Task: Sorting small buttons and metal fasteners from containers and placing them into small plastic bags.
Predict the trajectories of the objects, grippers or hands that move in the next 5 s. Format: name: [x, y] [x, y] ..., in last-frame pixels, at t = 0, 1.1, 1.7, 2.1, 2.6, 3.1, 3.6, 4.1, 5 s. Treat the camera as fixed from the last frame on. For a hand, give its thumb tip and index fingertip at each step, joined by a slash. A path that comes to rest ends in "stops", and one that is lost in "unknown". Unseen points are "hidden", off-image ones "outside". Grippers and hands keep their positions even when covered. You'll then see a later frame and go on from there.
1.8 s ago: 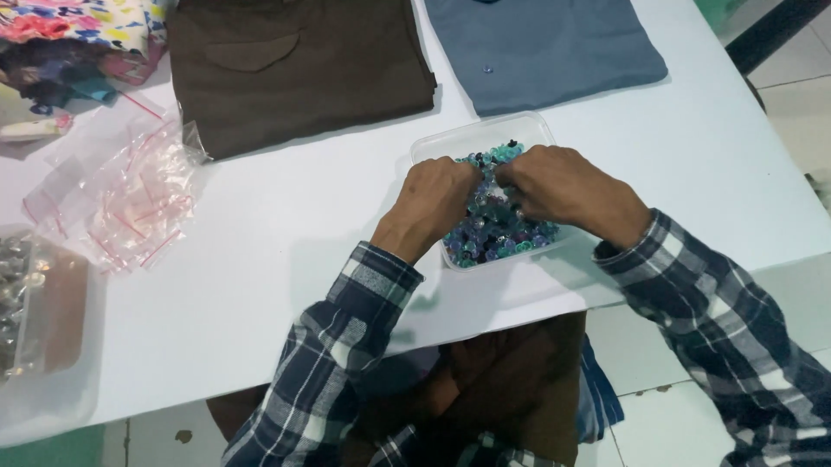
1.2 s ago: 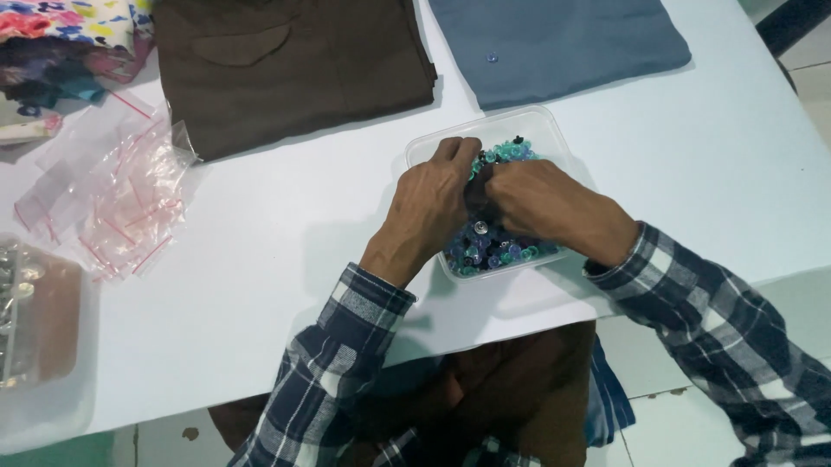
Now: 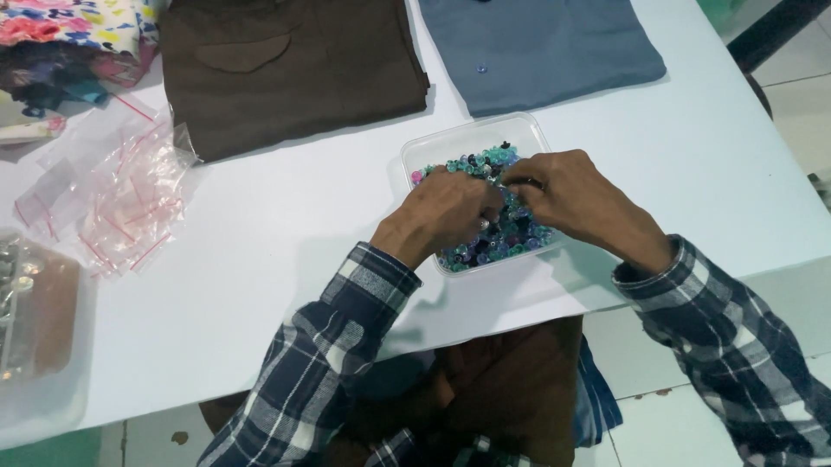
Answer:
left hand: [481, 221]/[495, 218] [452, 171]/[471, 163] [435, 157]/[462, 129] [434, 148]/[463, 132] [438, 155]/[464, 131] [443, 154]/[465, 131] [471, 208]/[482, 207] [480, 189]/[487, 188] [309, 255]/[308, 246]
right hand: [516, 187]/[502, 178] [506, 196]/[490, 193] [513, 206]/[482, 211] [512, 210]/[471, 217] [521, 196]/[493, 202] [502, 224]/[490, 214] [521, 199]/[497, 198] [518, 179]/[505, 165] [334, 250]/[325, 242]

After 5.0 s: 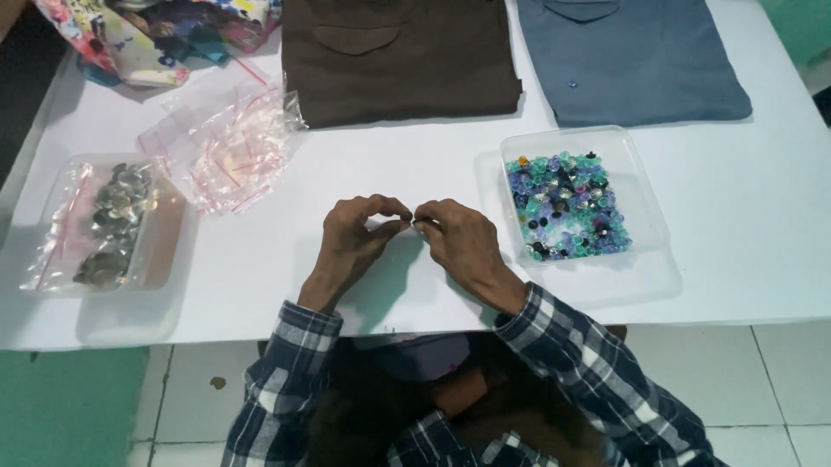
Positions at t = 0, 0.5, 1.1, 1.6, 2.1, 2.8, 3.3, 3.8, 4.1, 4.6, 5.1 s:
left hand: [402, 224]/[408, 214] [432, 211]/[432, 199] [550, 183]/[563, 185] [539, 190]/[548, 181] [546, 194]/[553, 182] [548, 183]/[558, 184] [543, 168]/[552, 175] [545, 165]/[553, 169] [548, 164]/[559, 167] [542, 162]/[559, 149] [549, 182]/[565, 166]
right hand: [422, 224]/[415, 216] [528, 216]/[511, 208] [603, 221]/[585, 212] [588, 214]/[586, 215] [605, 211]/[597, 216] [602, 202]/[584, 194] [586, 214]/[579, 210] [569, 221]/[571, 222] [560, 215]/[573, 221] [552, 208]/[553, 216] [576, 181]/[559, 188]

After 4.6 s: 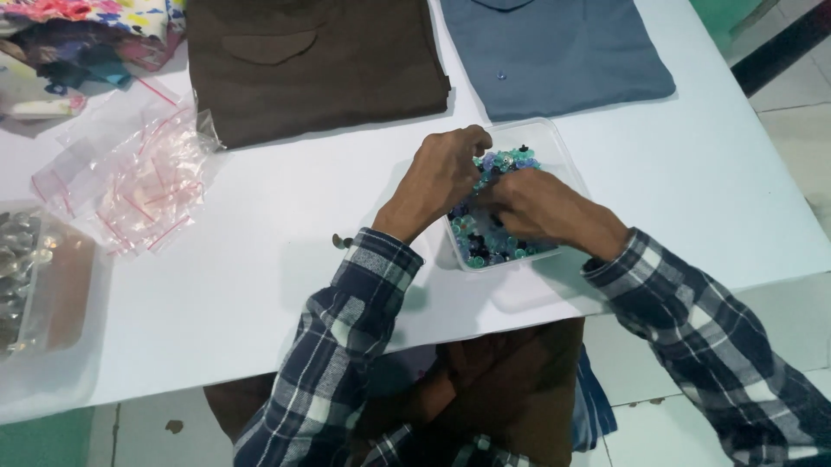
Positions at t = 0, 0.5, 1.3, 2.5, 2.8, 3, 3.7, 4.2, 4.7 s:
left hand: [471, 163]/[487, 149] [480, 184]/[494, 165] [464, 169]/[483, 152] [482, 183]/[493, 175] [480, 184]/[484, 172] [478, 181]/[490, 162] [495, 193]/[506, 161] [494, 177]/[508, 160] [490, 172]/[501, 158]
right hand: [486, 210]/[490, 218] [505, 180]/[491, 188] [498, 204]/[503, 204] [494, 178]/[487, 195] [508, 219]/[503, 210] [514, 212]/[510, 211] [511, 178]/[502, 177] [546, 203]/[543, 203] [516, 188]/[500, 183]

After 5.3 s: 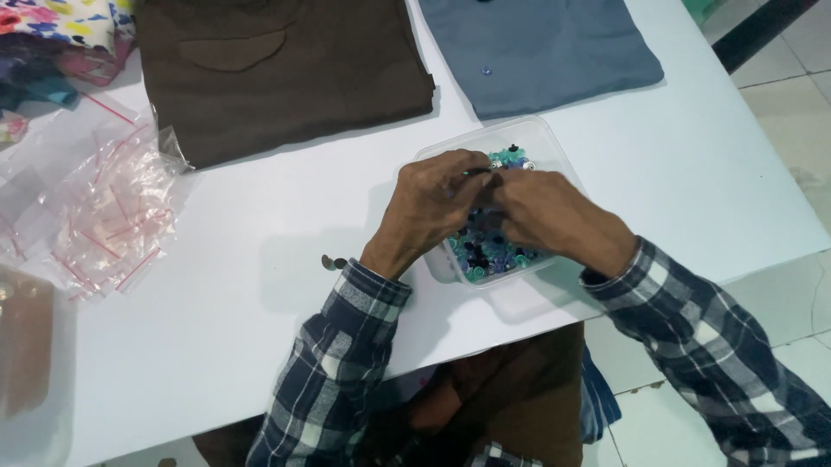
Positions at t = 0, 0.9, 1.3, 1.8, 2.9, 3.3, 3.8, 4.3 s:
small bunch of dark metallic buttons: [486, 170] [494, 170] [485, 173] [483, 170] [489, 164] [495, 170] [492, 168] [424, 194]
left hand: [484, 177]/[494, 163] [483, 177]/[494, 163] [486, 176]/[494, 164] [481, 174]/[491, 161] [486, 171]/[489, 160] [483, 173]/[490, 159] [483, 177]/[493, 164] [418, 210]/[421, 209]
right hand: [498, 221]/[491, 210] [518, 191]/[504, 185] [512, 204]/[485, 201] [532, 193]/[511, 186] [501, 185]/[492, 172] [507, 184]/[497, 169] [496, 180]/[489, 159] [433, 208]/[421, 198]

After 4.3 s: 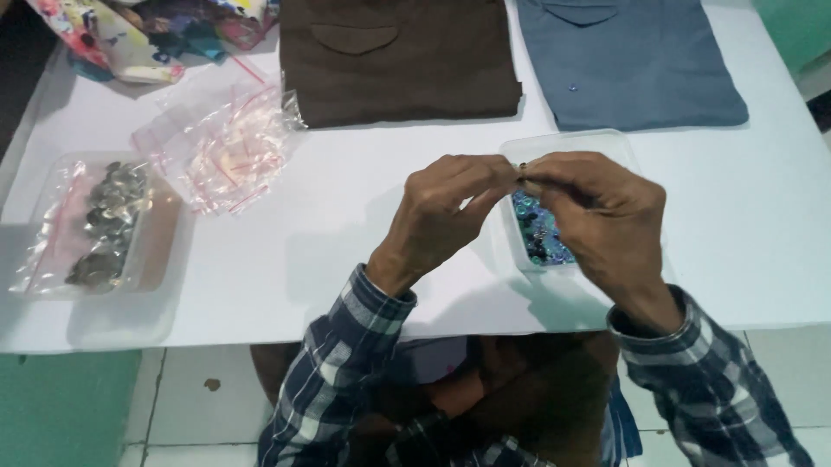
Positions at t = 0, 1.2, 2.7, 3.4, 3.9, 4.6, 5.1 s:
small bunch of dark metallic buttons: [521, 175] [409, 232] hidden [421, 231] stops
left hand: [513, 187]/[520, 184] [407, 245]/[400, 222] [444, 240]/[442, 228] [544, 202]/[545, 212] [539, 185]/[553, 185] [567, 195]/[585, 177] [547, 192]/[561, 189]
right hand: [527, 187]/[523, 174] [421, 243]/[421, 218] [462, 276]/[459, 260] [615, 218]/[593, 217] [586, 231]/[574, 225] [586, 185]/[567, 198] [575, 216]/[573, 220]

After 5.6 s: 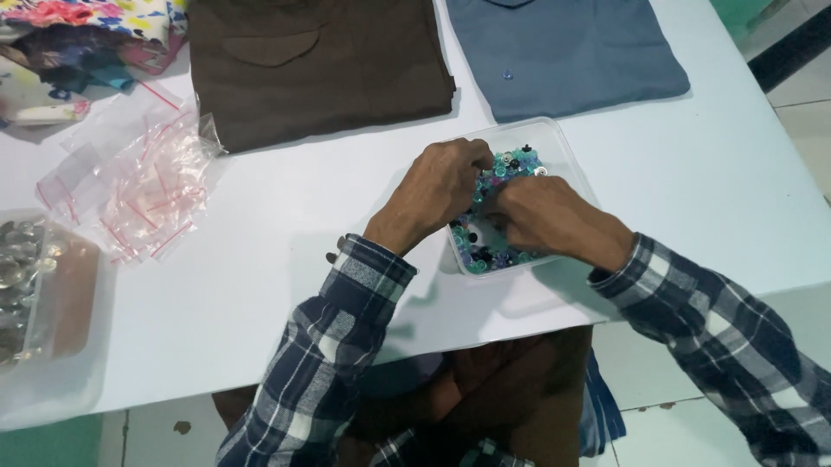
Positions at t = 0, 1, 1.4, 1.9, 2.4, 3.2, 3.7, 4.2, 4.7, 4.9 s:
left hand: [473, 170]/[488, 166] [450, 179]/[477, 129] [443, 184]/[481, 156] [455, 182]/[475, 174] [457, 183]/[471, 174] [456, 170]/[487, 155] [464, 158]/[488, 141] [461, 156]/[486, 147] [453, 163]/[482, 145] [451, 162]/[479, 146]
right hand: [512, 223]/[510, 223] [527, 215]/[511, 225] [541, 202]/[516, 201] [522, 205]/[504, 209] [544, 194]/[523, 192] [520, 247]/[496, 253] [481, 204]/[485, 206] [469, 201]/[483, 203] [478, 211]/[488, 213] [482, 203]/[486, 210]

